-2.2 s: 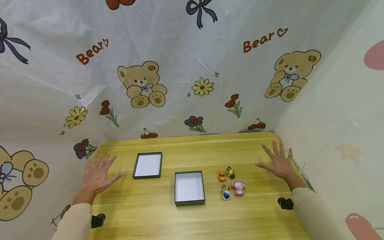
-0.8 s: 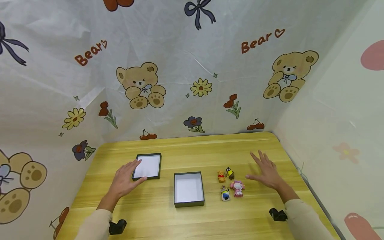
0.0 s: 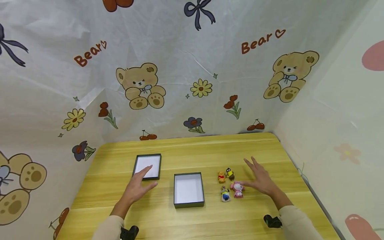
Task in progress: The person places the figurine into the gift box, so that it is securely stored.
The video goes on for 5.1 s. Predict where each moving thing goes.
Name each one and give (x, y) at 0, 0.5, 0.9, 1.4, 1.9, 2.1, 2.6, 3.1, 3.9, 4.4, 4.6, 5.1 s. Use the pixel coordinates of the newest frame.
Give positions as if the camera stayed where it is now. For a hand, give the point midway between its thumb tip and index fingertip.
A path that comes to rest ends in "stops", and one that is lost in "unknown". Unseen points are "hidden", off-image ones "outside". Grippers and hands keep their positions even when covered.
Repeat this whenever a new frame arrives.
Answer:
left hand: (156, 175) (161, 178) (162, 178) (165, 179) (170, 182) (172, 182) (175, 183) (177, 184) stops
right hand: (246, 171) (243, 175) (241, 176) (239, 177) (239, 181) (239, 182) (238, 183) (238, 183) (238, 186) stops

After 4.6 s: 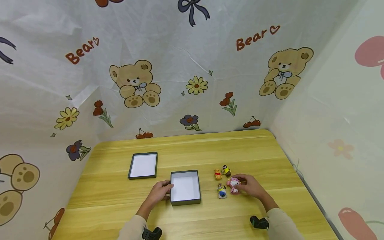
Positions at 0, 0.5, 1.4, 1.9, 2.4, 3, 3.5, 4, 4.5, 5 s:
pink and white bunny figurine: (233, 185) (234, 185) (232, 176) (222, 173) (212, 173) (201, 173) (196, 174) (192, 176) (189, 178) (186, 181)
right hand: (235, 183) (236, 183) (235, 174) (225, 170) (215, 170) (203, 170) (197, 171) (193, 174) (190, 176) (187, 179)

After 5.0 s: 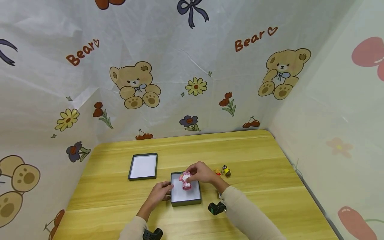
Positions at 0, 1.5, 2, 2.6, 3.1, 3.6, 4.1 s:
pink and white bunny figurine: (186, 181) (181, 187) (179, 191) stops
right hand: (187, 179) (182, 186) (181, 191) (180, 193) stops

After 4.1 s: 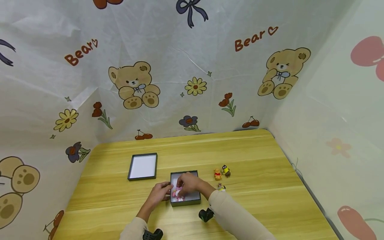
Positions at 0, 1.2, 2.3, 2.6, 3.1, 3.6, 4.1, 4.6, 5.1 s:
grey, yellow and blue figurine: (221, 189) (221, 189) (221, 189) (221, 192) (221, 193) (220, 192) (220, 192) (217, 188) (211, 182)
right hand: (180, 194) (202, 175) (224, 188) (224, 189) (223, 188) (222, 190) (221, 190) (217, 186) (211, 180)

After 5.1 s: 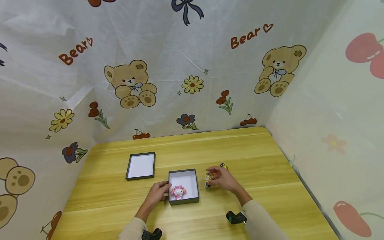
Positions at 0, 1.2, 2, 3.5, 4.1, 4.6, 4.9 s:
grey, yellow and blue figurine: (209, 180) (197, 175) (191, 180) (189, 191) stops
right hand: (209, 178) (198, 173) (191, 179) (189, 192) stops

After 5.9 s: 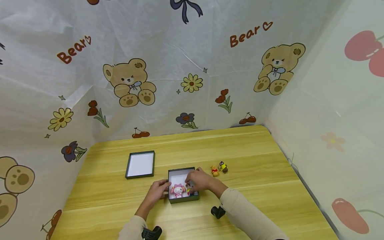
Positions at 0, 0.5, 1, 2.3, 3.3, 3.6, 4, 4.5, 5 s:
Winnie the Pooh figurine: (215, 171) (215, 171) hidden (215, 172) (212, 175) (211, 174) (206, 172) (201, 171) (196, 172)
right hand: (189, 190) (189, 179) (205, 167) (215, 173) (214, 176) (213, 176) (208, 174) (203, 173) (198, 173)

